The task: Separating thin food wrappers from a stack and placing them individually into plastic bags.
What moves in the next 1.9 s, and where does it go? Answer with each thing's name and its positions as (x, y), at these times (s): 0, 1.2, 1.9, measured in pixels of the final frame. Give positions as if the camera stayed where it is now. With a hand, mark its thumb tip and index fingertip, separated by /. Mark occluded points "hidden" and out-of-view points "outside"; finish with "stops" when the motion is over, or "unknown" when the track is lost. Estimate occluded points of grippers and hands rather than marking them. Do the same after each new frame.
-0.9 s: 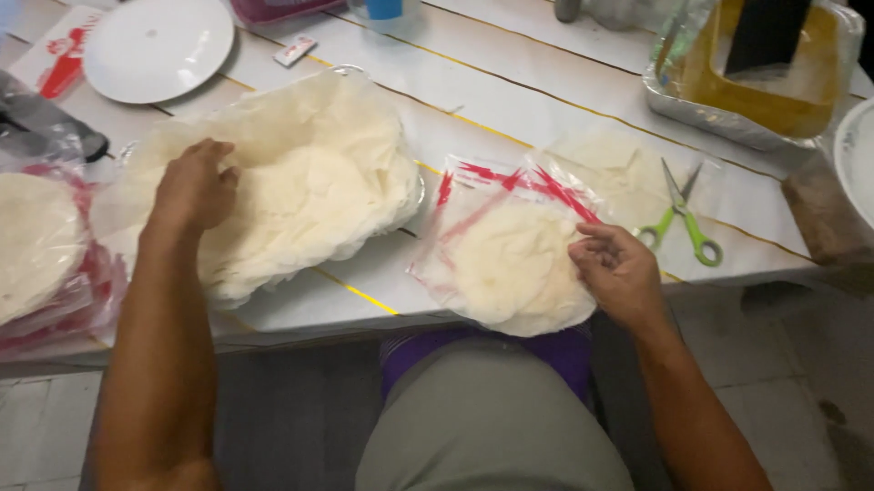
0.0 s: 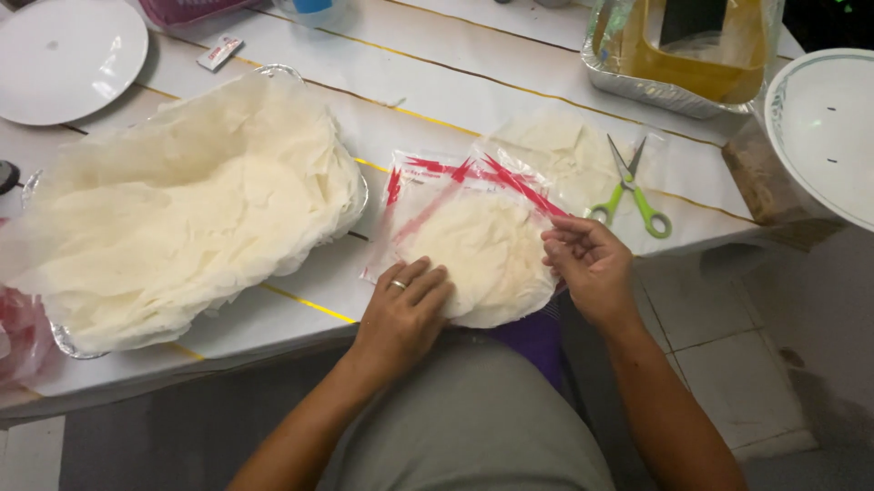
thin translucent round wrapper: (481, 256) (413, 248) (326, 248)
left hand: (447, 316)/(451, 286) (389, 220)/(396, 228) (280, 206)/(295, 198)
right hand: (549, 243)/(556, 219) (496, 282)/(493, 252) (507, 272)/(504, 249)

